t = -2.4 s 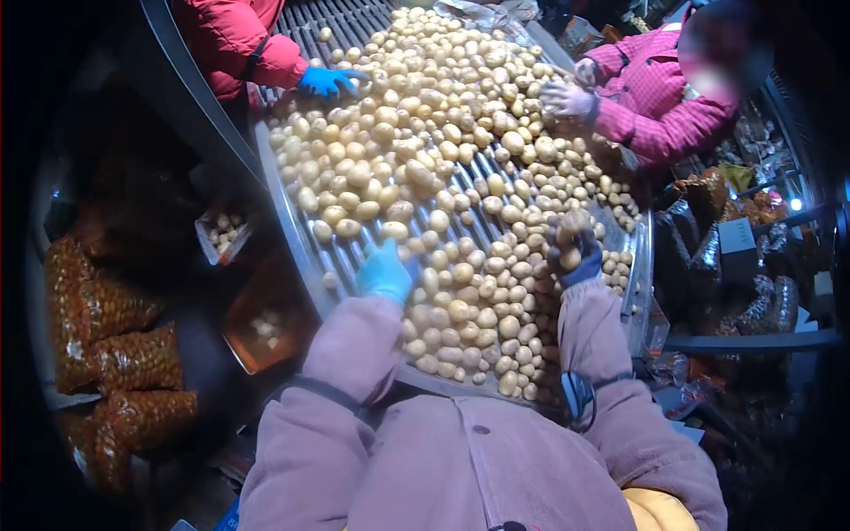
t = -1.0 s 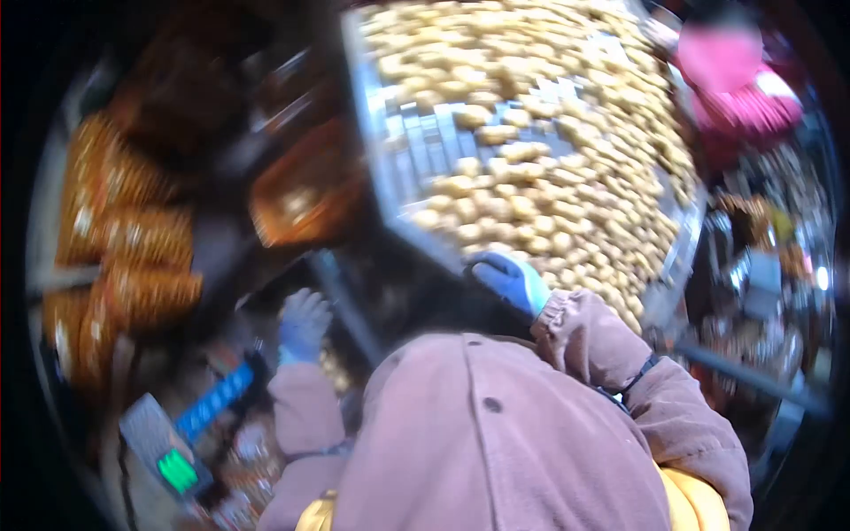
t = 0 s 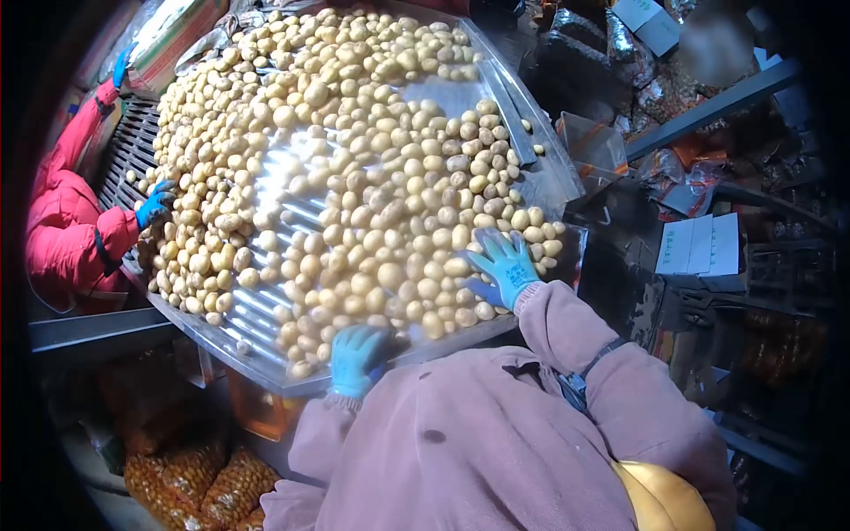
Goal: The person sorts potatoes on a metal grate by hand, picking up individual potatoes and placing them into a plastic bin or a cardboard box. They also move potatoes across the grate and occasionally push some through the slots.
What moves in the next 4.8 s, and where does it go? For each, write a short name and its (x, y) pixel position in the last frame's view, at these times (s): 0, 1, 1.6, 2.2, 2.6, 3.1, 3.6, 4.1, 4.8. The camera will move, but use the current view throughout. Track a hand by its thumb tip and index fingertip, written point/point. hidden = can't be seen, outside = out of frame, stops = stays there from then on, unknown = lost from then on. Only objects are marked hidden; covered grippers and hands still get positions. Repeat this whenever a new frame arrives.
handful of yellow potatoes: hidden hidden hidden hidden hidden (366, 393) (365, 418) stops
small yellow potato: hidden hidden hidden hidden hidden hidden hidden (389, 239) (369, 277)
left hand: (394, 365)/(386, 330) (372, 335)/(366, 322) (373, 331)/(364, 321) (373, 338)/(365, 330) (354, 347)/(367, 321) (329, 386)/(356, 363) (329, 406)/(360, 398) (335, 404)/(357, 391) (329, 406)/(351, 390)
right hand: (472, 283)/(467, 254) (489, 222)/(473, 205) (474, 106)/(473, 97) (427, 232)/(400, 224) (418, 310)/(393, 286) (392, 280)/(370, 273) (365, 295)/(352, 267) (376, 255)/(375, 235) (372, 291)/(364, 262)

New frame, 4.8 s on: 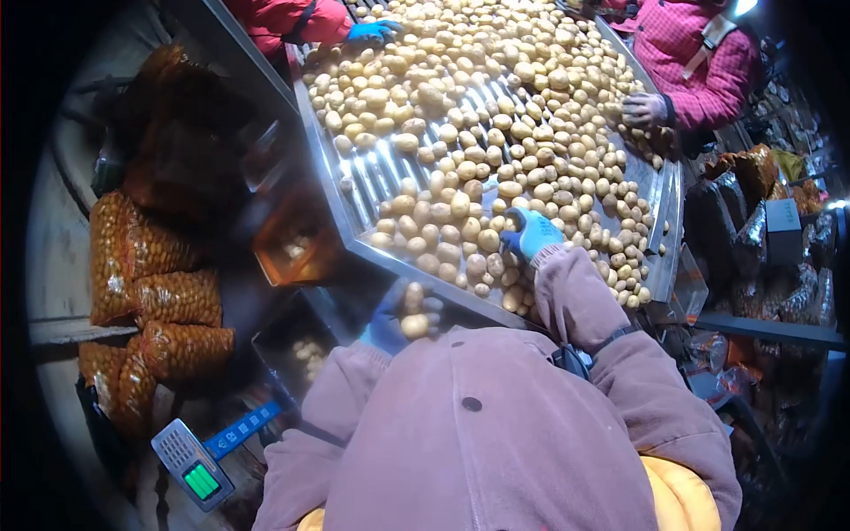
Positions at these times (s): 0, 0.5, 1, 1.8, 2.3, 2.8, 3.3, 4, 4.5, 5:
handful of yellow potatoes: (414, 313) (380, 319) hidden hidden hidden hidden hidden hidden hidden hidden
small yellow potato: (507, 223) (393, 310) hidden hidden hidden hidden hidden hidden hidden hidden
left hand: (396, 282)/(427, 286) (346, 296)/(373, 300) (295, 363)/(307, 357) (449, 244)/(451, 238) (477, 261)/(485, 237) (515, 266)/(527, 255) (484, 240)/(500, 246) (464, 257)/(460, 243) (464, 260)/(457, 246) (461, 265)/(456, 247)
right hand: (503, 233)/(511, 210) (429, 232)/(419, 222) (447, 218)/(451, 209) (600, 261)/(595, 262) (568, 196)/(568, 177) (584, 275)/(581, 253) (610, 289)/(610, 280) (591, 311)/(589, 288) (508, 255)/(498, 240) (580, 239)/(584, 227)

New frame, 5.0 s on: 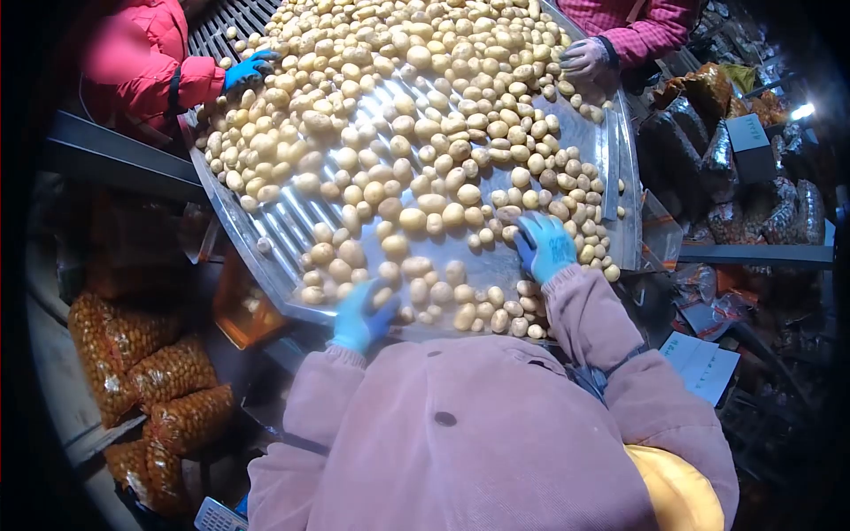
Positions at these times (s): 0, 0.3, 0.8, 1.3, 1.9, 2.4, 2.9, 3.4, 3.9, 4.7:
left hand: (393, 303)/(384, 285) (396, 302)/(387, 282) (396, 295)/(387, 283) (403, 302)/(398, 283) (393, 285)/(388, 276) (397, 283)/(391, 271) (399, 284)/(392, 271) (397, 289)/(389, 274) (402, 283)/(396, 269) (400, 281)/(391, 267)
right hand: (518, 238)/(520, 222) (501, 242)/(500, 224) (476, 171)/(461, 162) (549, 211)/(546, 207) (573, 123)/(579, 107) (530, 169)/(526, 147) (446, 129)/(440, 110) (522, 88)/(515, 69) (573, 117)/(572, 111) (551, 92)/(549, 90)

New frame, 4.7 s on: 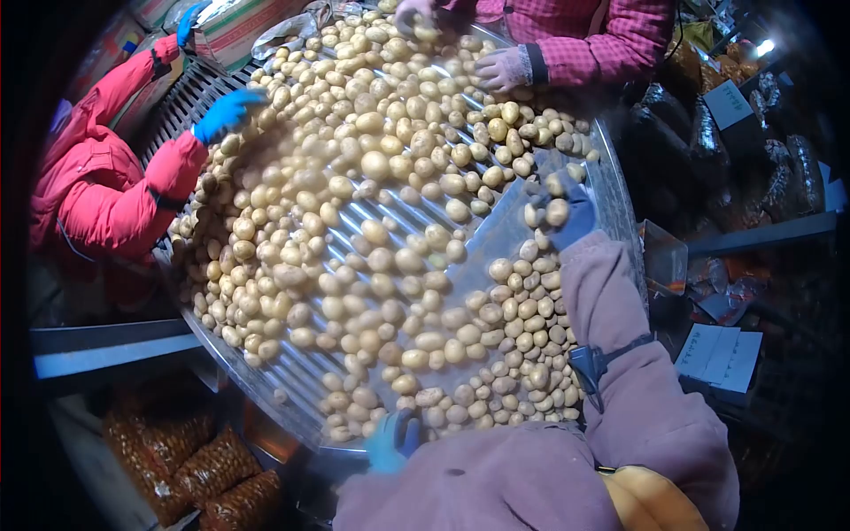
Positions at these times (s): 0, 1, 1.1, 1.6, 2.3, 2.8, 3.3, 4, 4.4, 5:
oval tan potato: hidden hidden hidden (468, 399) (404, 436) (405, 442) (399, 449) (404, 454) (393, 478) hidden
handful of pale potatoes: (555, 202) (610, 329) (652, 331) (520, 345) (386, 425) (382, 430) (377, 437) (383, 442) (372, 467) (334, 518)
pair of yellow potatoes: hidden hidden hidden hidden hidden hidden hidden (410, 321) (446, 371) hidden
left hand: (417, 424)/(405, 412) (417, 428)/(408, 414) (417, 426)/(407, 411) (441, 389)/(466, 381) (383, 413)/(399, 398) (392, 426)/(401, 404) (352, 414)/(384, 403) (352, 420)/(387, 410) (349, 451)/(377, 437) (319, 518)/(326, 505)
right hand: (532, 179)/(529, 173) (616, 313)/(605, 305) (663, 317)/(651, 312) (505, 370)/(503, 334) (519, 228)/(523, 202) (429, 252)/(414, 228) (379, 274)/(355, 266) (403, 333)/(403, 300) (421, 347)/(410, 350) (344, 526)/(319, 507)

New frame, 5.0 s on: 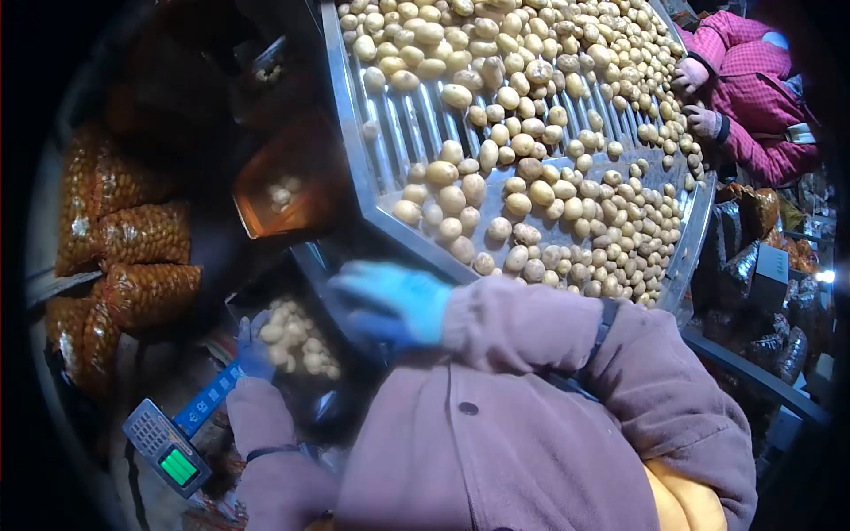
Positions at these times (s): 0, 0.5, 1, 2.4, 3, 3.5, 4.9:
small pale potato: hidden hidden hidden (641, 271) (699, 323) hidden hidden
left hand: (257, 324)/(274, 312) (350, 239)/(343, 217) (505, 284)/(499, 245) (527, 254)/(533, 204) (581, 275)/(611, 270) (613, 295)/(634, 285) (578, 235)/(580, 199)
right hand: (361, 323)/(340, 276) (560, 314)/(562, 278) (588, 336)/(599, 314) (623, 286)/(626, 270) (706, 321)/(705, 320) (663, 197)/(673, 191) (615, 296)/(636, 281)

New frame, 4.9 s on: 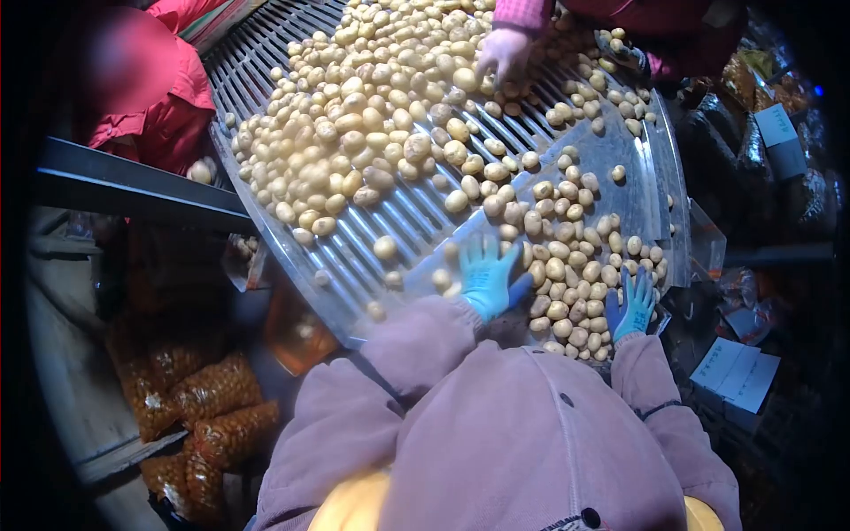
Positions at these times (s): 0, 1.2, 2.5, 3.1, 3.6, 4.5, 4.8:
handful of tan potatoes: hidden hidden hidden (511, 222) (319, 386) hidden hidden
left hand: (522, 275)/(509, 239) (498, 301)/(512, 263) (559, 205)/(555, 190) (508, 234)/(512, 207) (307, 388)/(318, 374) (331, 399)/(323, 393) (416, 287)/(415, 245)
right hand: (610, 295)/(625, 268) (625, 331)/(628, 315) (603, 351)/(602, 335) (600, 295)/(599, 274) (541, 229)/(548, 217) (525, 346)/(511, 333) (594, 311)/(587, 301)

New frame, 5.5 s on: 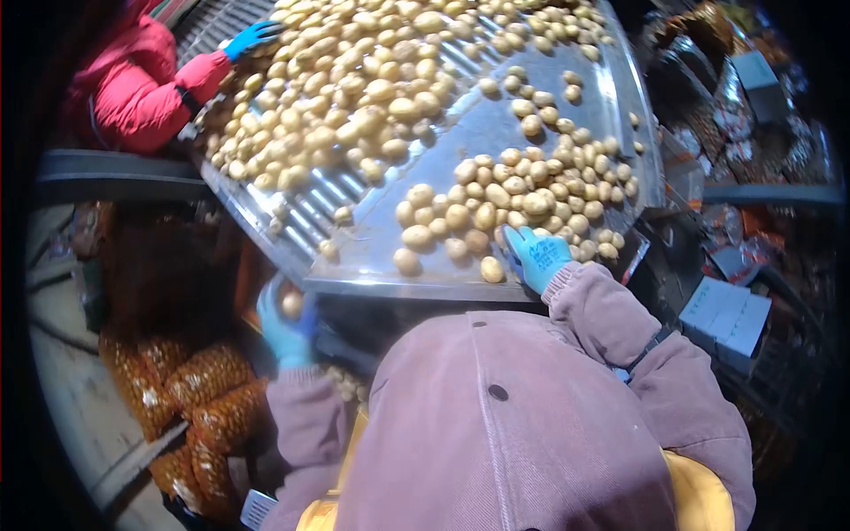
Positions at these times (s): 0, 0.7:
left hand: (308, 295)/(280, 278) (433, 267)/(429, 242)

